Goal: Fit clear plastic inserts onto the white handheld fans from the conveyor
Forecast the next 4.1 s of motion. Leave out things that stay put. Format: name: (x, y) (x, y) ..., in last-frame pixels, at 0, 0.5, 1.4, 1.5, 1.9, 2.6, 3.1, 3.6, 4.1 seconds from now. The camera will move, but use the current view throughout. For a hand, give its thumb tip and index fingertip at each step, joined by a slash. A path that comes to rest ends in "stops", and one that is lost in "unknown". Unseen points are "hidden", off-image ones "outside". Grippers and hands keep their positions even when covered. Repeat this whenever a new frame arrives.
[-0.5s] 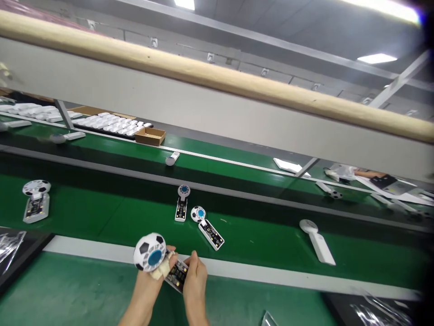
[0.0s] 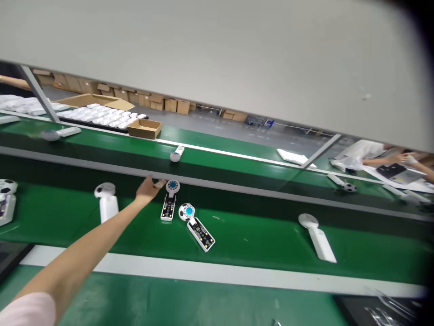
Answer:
white handheld fan with blue center: (170, 200) (149, 213) outside outside outside outside (184, 240) stops
soccer-ball pattern handheld fan: (197, 226) (197, 226) (197, 226) (197, 226) (197, 226) (197, 226) (197, 226) (112, 223) outside
clear plastic insert: hidden hidden outside outside outside outside (186, 253) stops
clear plastic insert: outside outside outside outside outside outside outside outside (229, 316)
left hand: (162, 184)/(152, 178) (157, 190)/(152, 187) (166, 293)/(158, 274) (171, 294)/(161, 274) (191, 295)/(172, 268) outside/(209, 302) (181, 212)/(171, 206) (120, 193)/(108, 196) (248, 290)/(225, 267)

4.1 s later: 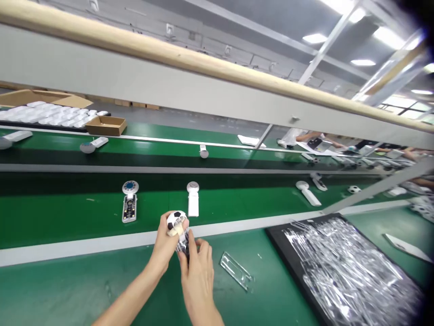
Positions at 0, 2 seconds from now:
soccer-ball pattern handheld fan: (179, 232) (206, 190)
clear plastic insert: (183, 244) (205, 195)
left hand: (186, 218)/(177, 214) (188, 188)/(184, 187)

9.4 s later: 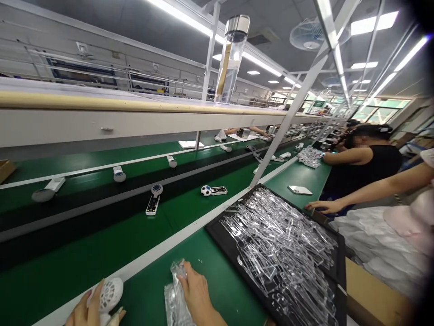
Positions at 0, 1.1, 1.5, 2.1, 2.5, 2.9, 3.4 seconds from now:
clear plastic bag: (178, 283) (152, 304) outside outside outside outside outside
right hand: (183, 274)/(180, 269) (174, 273)/(175, 283) (175, 318)/(172, 320) outside/(182, 312) (167, 290)/(163, 300) outside outside

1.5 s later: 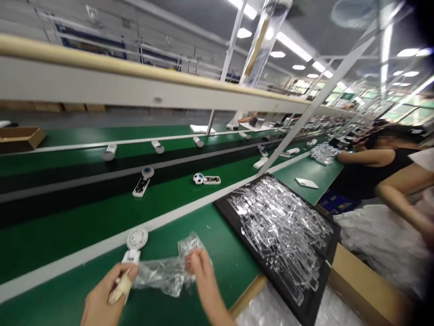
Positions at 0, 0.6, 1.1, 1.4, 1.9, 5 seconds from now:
soccer-ball pattern handheld fan: (207, 179) (207, 179) (207, 179) (207, 179) (207, 179) (107, 207)
clear plastic bag: (159, 274) (129, 289) (144, 315) (144, 319) (152, 309) hidden
clear plastic bag: (192, 246) (192, 246) (187, 261) (189, 272) (201, 243) hidden
right hand: (195, 256)/(191, 258) (193, 268)/(197, 256) (186, 240)/(183, 246) (182, 275)/(179, 284) (196, 262)/(193, 260) unknown

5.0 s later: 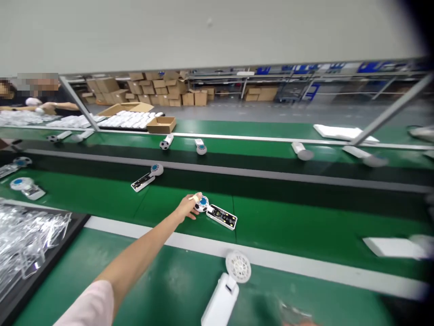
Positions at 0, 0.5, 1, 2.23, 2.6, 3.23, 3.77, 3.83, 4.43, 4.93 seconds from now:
white handheld fan with amber lights: (147, 177) (133, 195) (105, 228) outside outside outside outside stops
soccer-ball pattern handheld fan: (215, 212) (173, 204) (173, 204) (173, 204) (173, 204) (128, 196) (175, 242) (184, 253) outside (175, 196)
clear plastic insert: hidden hidden hidden (152, 265) (140, 275) (149, 243) (169, 265) (180, 283) outside hidden

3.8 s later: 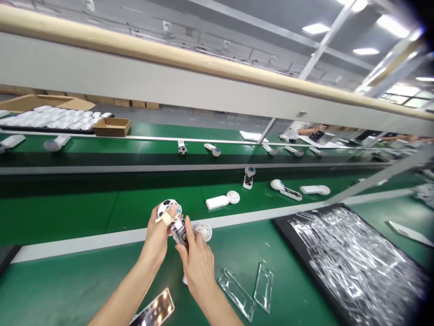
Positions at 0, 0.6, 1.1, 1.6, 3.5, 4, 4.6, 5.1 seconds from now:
soccer-ball pattern handheld fan: (174, 223) (206, 255) (153, 191) (153, 191) hidden hidden hidden hidden
white handheld fan with blue center: (223, 200) (223, 200) (223, 200) (220, 194) (225, 169) (225, 169) (225, 169) hidden
white handheld fan with blue center: (249, 177) (249, 177) (249, 177) (249, 177) (249, 177) (220, 186) (235, 200) (234, 213)
clear plastic insert: (180, 233) (219, 265) hidden hidden hidden hidden hidden hidden
clear plastic insert: (237, 294) (237, 294) (227, 278) (246, 232) hidden (156, 197) (156, 197) hidden
clear plastic insert: (264, 286) (264, 286) (264, 286) (264, 286) hidden (228, 220) (222, 214) (227, 231)
left hand: (176, 207)/(172, 204) (223, 250)/(211, 240) (184, 192)/(173, 179) (225, 187)/(219, 180) (207, 171)/(199, 165) (226, 174)/(213, 168) (244, 188)/(234, 186) (255, 210)/(240, 206)
right hand: (182, 240)/(187, 217) (233, 243)/(221, 255) (238, 286)/(235, 288) (254, 232)/(248, 225) unknown

